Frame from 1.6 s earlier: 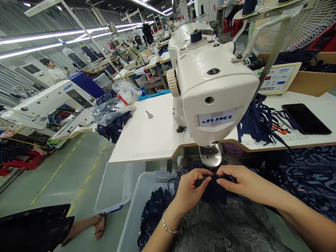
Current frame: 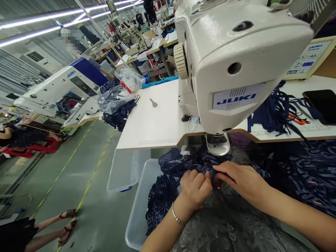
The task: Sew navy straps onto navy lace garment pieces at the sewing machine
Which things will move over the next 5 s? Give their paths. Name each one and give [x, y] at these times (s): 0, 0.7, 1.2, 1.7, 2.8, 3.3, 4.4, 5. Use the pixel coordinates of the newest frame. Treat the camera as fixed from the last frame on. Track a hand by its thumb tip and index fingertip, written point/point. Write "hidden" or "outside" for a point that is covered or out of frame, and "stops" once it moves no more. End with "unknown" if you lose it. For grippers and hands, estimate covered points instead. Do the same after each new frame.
navy lace garment piece with strap: [206, 168] [204, 170] [216, 183] [221, 181] [225, 167] [224, 158] [231, 158] [231, 156]
left hand: [205, 175]/[210, 183] [204, 184]/[209, 193] [210, 170]/[213, 172] [217, 164]/[220, 167] [215, 154]/[219, 152] [213, 145]/[211, 142] [225, 161]/[226, 148] [227, 158]/[225, 145]
right hand: [219, 175]/[212, 169] [220, 182]/[212, 177] [219, 174]/[217, 174] [225, 169]/[231, 177] [228, 154]/[231, 163] [223, 145]/[235, 149] [229, 142]/[232, 144] [225, 136]/[228, 142]

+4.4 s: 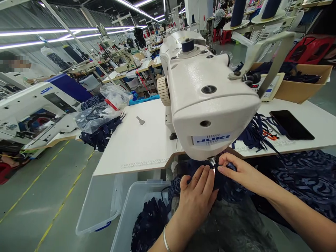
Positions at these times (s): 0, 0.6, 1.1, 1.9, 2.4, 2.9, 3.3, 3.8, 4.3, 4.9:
navy lace garment piece with strap: [220, 183] [220, 182] [219, 176] [218, 173] [220, 180] [218, 184] [218, 183] [222, 184] [221, 181] [214, 177]
left hand: [215, 187]/[214, 172] [216, 183]/[213, 170] [216, 177]/[210, 164] [217, 176]/[209, 163] [214, 187]/[215, 174] [201, 181]/[206, 187] [210, 185]/[211, 175] [211, 184]/[217, 171] [212, 189]/[217, 181] [214, 188]/[220, 184]
right hand: [217, 166]/[220, 167] [212, 160]/[216, 165] [210, 156]/[212, 158] [210, 154]/[208, 153] [213, 162]/[220, 169] [211, 167]/[219, 176] [209, 162]/[212, 166] [216, 164]/[224, 172] [216, 160]/[221, 169] [213, 164]/[220, 172]

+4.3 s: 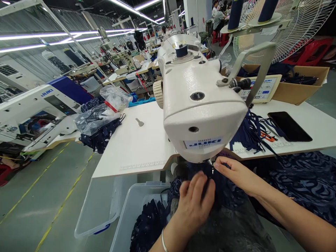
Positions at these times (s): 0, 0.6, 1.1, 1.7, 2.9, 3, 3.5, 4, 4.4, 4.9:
navy lace garment piece with strap: [217, 183] [211, 179] [215, 186] [214, 186] [214, 179] [214, 178] [215, 181] [218, 184] [214, 181] [217, 177]
left hand: [208, 191]/[214, 183] [211, 190]/[217, 186] [212, 191]/[211, 178] [206, 185]/[209, 171] [210, 183]/[210, 169] [210, 184]/[209, 170] [210, 184]/[208, 171] [209, 186]/[211, 173] [206, 181]/[206, 169] [210, 175]/[205, 164]
right hand: [213, 162]/[218, 172] [210, 166]/[217, 174] [211, 168]/[211, 168] [218, 175]/[208, 170] [213, 164]/[213, 165] [213, 163]/[214, 165] [210, 166]/[208, 164] [213, 168]/[218, 180] [210, 164]/[215, 167] [209, 158]/[209, 159]

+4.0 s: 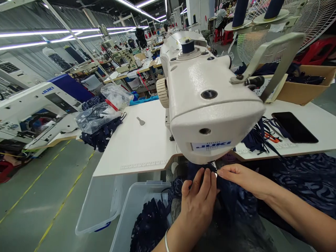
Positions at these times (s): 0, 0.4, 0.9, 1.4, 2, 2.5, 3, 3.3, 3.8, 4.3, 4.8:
navy lace garment piece with strap: [222, 186] [218, 183] [220, 179] [221, 177] [221, 176] [221, 177] [221, 178] [221, 179] [221, 177] stops
left hand: [213, 188]/[215, 175] [210, 183]/[209, 170] [214, 177]/[209, 165] [214, 176]/[209, 165] [215, 176]/[209, 166] [215, 178]/[210, 164] [217, 183]/[211, 166] [216, 183]/[212, 167] [214, 178]/[210, 164] stops
right hand: [217, 170]/[222, 182] [214, 166]/[218, 168] [213, 159]/[212, 160] [212, 157]/[212, 160] [211, 159]/[209, 158] [212, 160]/[214, 162] [214, 162]/[213, 162] [214, 162]/[217, 165] [212, 160]/[212, 161] [212, 158]/[208, 158] [211, 159]/[207, 157]

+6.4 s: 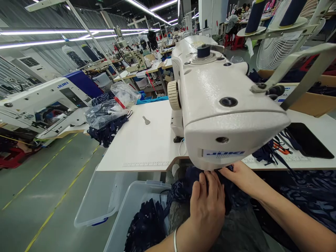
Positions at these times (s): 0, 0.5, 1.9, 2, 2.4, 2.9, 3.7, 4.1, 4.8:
navy lace garment piece with strap: [226, 184] [227, 184] [227, 185] [227, 185] [227, 184] [227, 184] [227, 189] [225, 192] [224, 193]
left hand: [219, 185]/[215, 173] [219, 184]/[215, 172] [217, 186]/[215, 172] [217, 187]/[215, 173] [217, 188]/[216, 175] [217, 187]/[216, 174] [222, 195]/[218, 177] [218, 198]/[218, 182] [217, 198]/[218, 182]
right hand: [217, 165]/[217, 166] [216, 165]/[210, 161] [215, 164]/[209, 158] [215, 164]/[209, 158] [215, 164]/[210, 158] [216, 165]/[214, 162] [221, 171]/[224, 175] [222, 174]/[224, 177] [226, 180]/[215, 177]

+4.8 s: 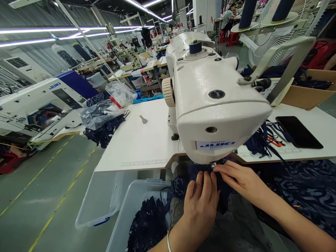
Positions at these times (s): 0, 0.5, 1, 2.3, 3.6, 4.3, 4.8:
navy lace garment piece with strap: [220, 185] [221, 186] [221, 186] [222, 191] [218, 202] [218, 203] [217, 199]
left hand: [214, 190]/[214, 175] [215, 190]/[214, 175] [214, 190]/[214, 175] [227, 207]/[216, 179] [214, 187]/[211, 190] [213, 186]/[213, 189] [206, 182]/[207, 179]
right hand: [222, 173]/[211, 171] [227, 177]/[213, 173] [224, 173]/[212, 172] [219, 177]/[216, 175] [217, 189]/[214, 189] [216, 185]/[214, 189] [217, 182]/[217, 184]

